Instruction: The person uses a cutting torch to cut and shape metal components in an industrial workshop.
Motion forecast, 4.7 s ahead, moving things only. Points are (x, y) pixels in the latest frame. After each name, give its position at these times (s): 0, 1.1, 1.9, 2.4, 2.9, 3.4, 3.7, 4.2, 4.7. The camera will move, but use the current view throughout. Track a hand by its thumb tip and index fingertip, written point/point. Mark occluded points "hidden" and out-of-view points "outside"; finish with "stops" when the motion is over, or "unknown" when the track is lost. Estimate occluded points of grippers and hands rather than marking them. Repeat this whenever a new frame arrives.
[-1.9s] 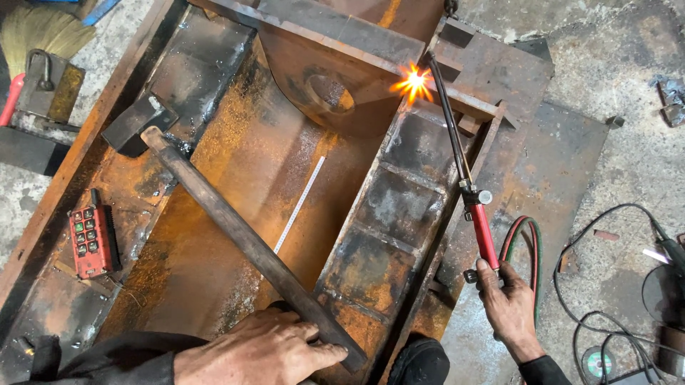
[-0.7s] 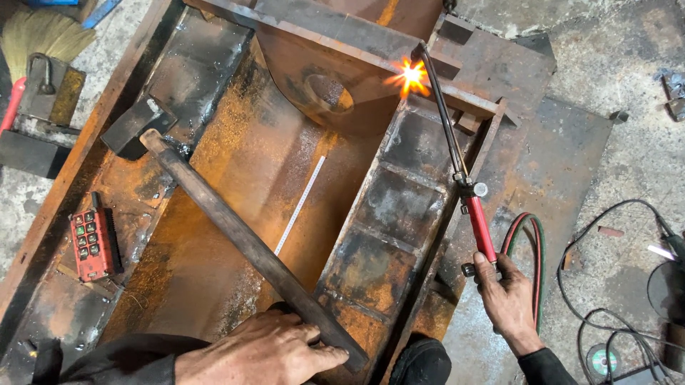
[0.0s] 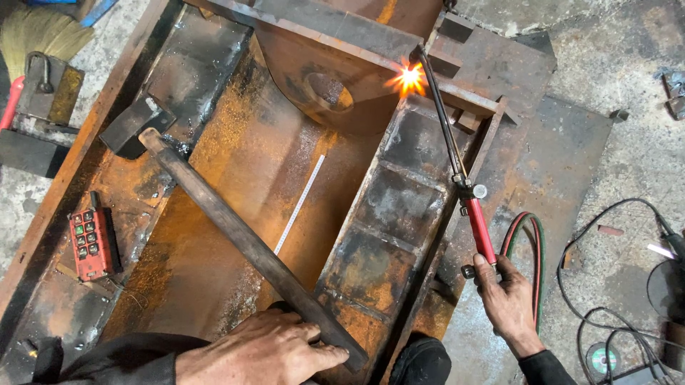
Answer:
red-handled cutting torch with hoses: (468, 195) (496, 187) (501, 188) (502, 189) (501, 190) (502, 189) (501, 187) (498, 189) (489, 191)
right hand: (477, 261)/(479, 261) (511, 246)/(494, 258) (516, 246)/(500, 257) (519, 244)/(504, 258) (517, 245)/(501, 258) (518, 246)/(502, 259) (519, 245)/(503, 256) (514, 249)/(498, 259) (501, 253)/(490, 260)

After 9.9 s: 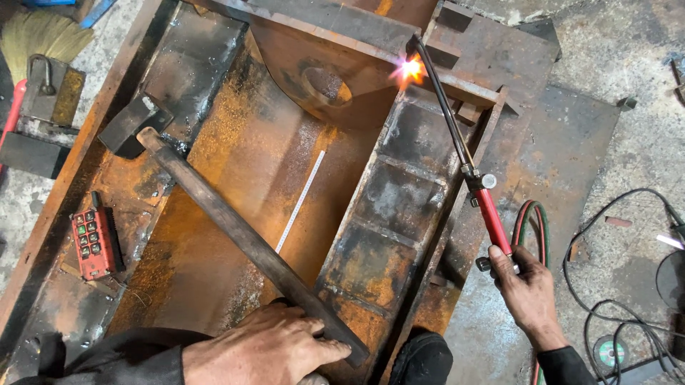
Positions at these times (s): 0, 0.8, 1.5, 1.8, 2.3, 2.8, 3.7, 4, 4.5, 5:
red-handled cutting torch with hoses: (478, 186) (476, 183) (485, 179) (490, 179) (495, 180) (498, 181) (486, 182) (450, 199) (455, 198) (460, 195)
right hand: (493, 252)/(496, 256) (490, 248)/(490, 254) (498, 241)/(487, 251) (505, 238)/(490, 248) (513, 235)/(497, 246) (518, 234)/(499, 245) (517, 243)/(493, 257) (482, 253)/(505, 243) (486, 252)/(511, 239) (492, 251)/(517, 237)

